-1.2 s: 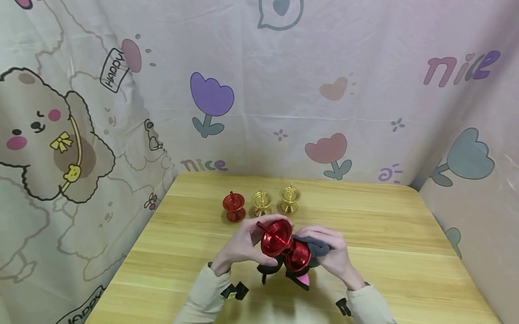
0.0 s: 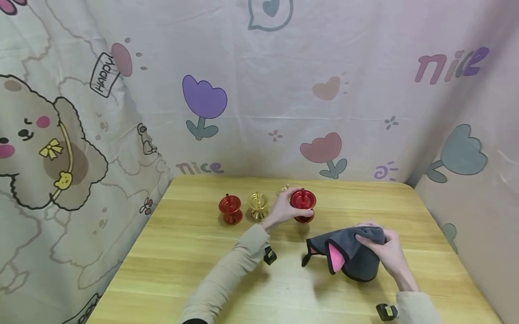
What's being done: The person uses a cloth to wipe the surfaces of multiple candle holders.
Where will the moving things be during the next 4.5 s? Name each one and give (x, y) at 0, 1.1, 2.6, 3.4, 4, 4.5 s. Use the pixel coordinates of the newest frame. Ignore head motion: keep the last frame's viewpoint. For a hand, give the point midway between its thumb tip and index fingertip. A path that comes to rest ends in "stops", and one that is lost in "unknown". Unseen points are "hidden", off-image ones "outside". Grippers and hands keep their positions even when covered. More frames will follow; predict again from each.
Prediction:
red candle holder: (303, 204) (320, 203) stops
gold candle holder: (285, 191) (285, 191) (286, 198) (284, 209) (283, 234) (284, 233)
gray and pink cloth: (349, 250) (353, 256) (334, 252) (336, 246) (319, 236) (306, 239)
left hand: (304, 201) (313, 203) (283, 195) (284, 204) (284, 222) (285, 225)
right hand: (353, 235) (358, 240) (340, 239) (341, 233) (325, 219) (296, 223)

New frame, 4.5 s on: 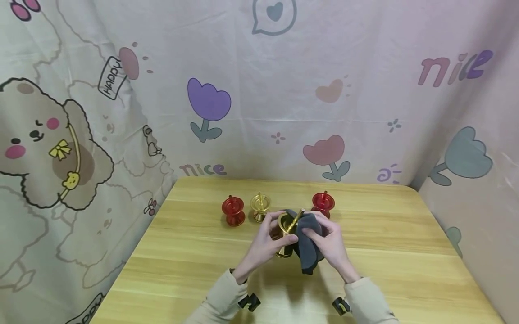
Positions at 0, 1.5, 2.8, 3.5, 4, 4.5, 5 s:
gold candle holder: (287, 231) (283, 240) (278, 239) (279, 240) (283, 240) (276, 237) (280, 244)
gray and pink cloth: (308, 240) (300, 249) (298, 252) (299, 249) (305, 247) (291, 250) (295, 244)
left hand: (287, 226) (285, 240) (285, 235) (288, 237) (289, 236) (278, 229) (280, 230)
right hand: (298, 224) (292, 228) (287, 233) (291, 231) (299, 223) (284, 243) (287, 239)

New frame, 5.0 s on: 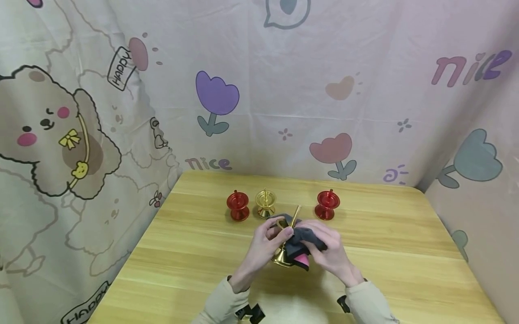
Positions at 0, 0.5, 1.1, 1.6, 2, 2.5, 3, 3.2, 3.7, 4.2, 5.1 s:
gold candle holder: (286, 241) (290, 233) (293, 238) (292, 236) (295, 233) (293, 233) (291, 234) (295, 233) (294, 233) (291, 234) (291, 238)
gray and pink cloth: (302, 241) (307, 233) (311, 238) (309, 236) (314, 234) (313, 233) (310, 233) (313, 233) (313, 233) (310, 233) (309, 238)
left hand: (286, 227) (289, 231) (286, 240) (291, 241) (288, 236) (284, 234) (283, 236) (284, 234) (282, 232) (284, 237) (283, 239)
right hand: (294, 237) (303, 231) (305, 231) (303, 230) (306, 225) (303, 224) (302, 224) (304, 221) (304, 223) (304, 227) (305, 230)

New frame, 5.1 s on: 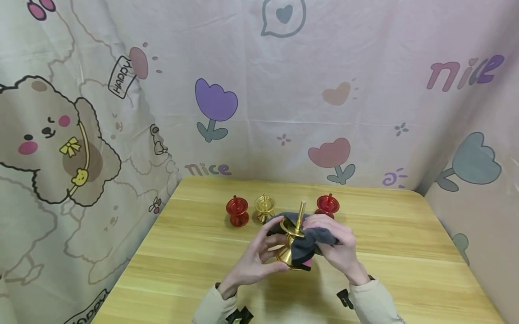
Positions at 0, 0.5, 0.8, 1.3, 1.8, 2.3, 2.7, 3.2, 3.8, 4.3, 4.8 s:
gold candle holder: (290, 242) (290, 240) (291, 241) (288, 239) (289, 240) (291, 241) (285, 234) (283, 229) (286, 230) (288, 232) (289, 235)

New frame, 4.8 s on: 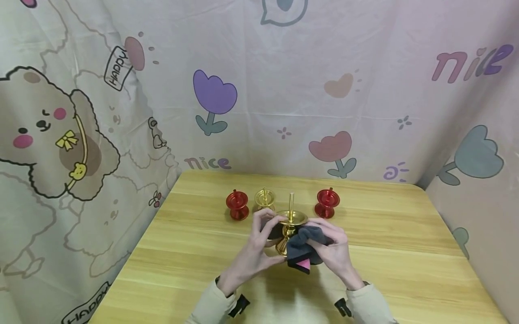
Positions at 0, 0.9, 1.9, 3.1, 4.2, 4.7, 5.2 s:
gold candle holder: (289, 230) (292, 231) (291, 228) (292, 227) (295, 231) (300, 232) (291, 227)

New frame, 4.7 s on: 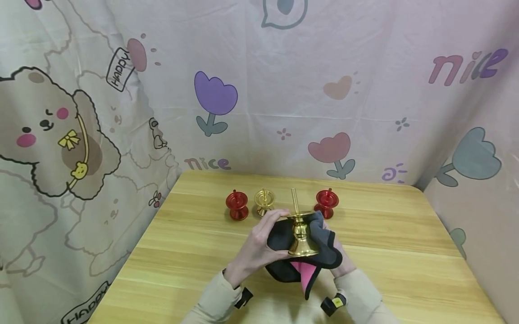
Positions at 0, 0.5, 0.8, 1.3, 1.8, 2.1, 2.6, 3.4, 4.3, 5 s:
gold candle holder: (299, 231) (290, 227) (287, 222) (290, 231) (291, 231) (288, 226) (293, 233) (289, 228) stops
gray and pink cloth: (310, 244) (307, 243) (299, 245) (308, 246) (304, 247) (301, 247) (311, 248) (306, 253) (309, 249) (310, 248)

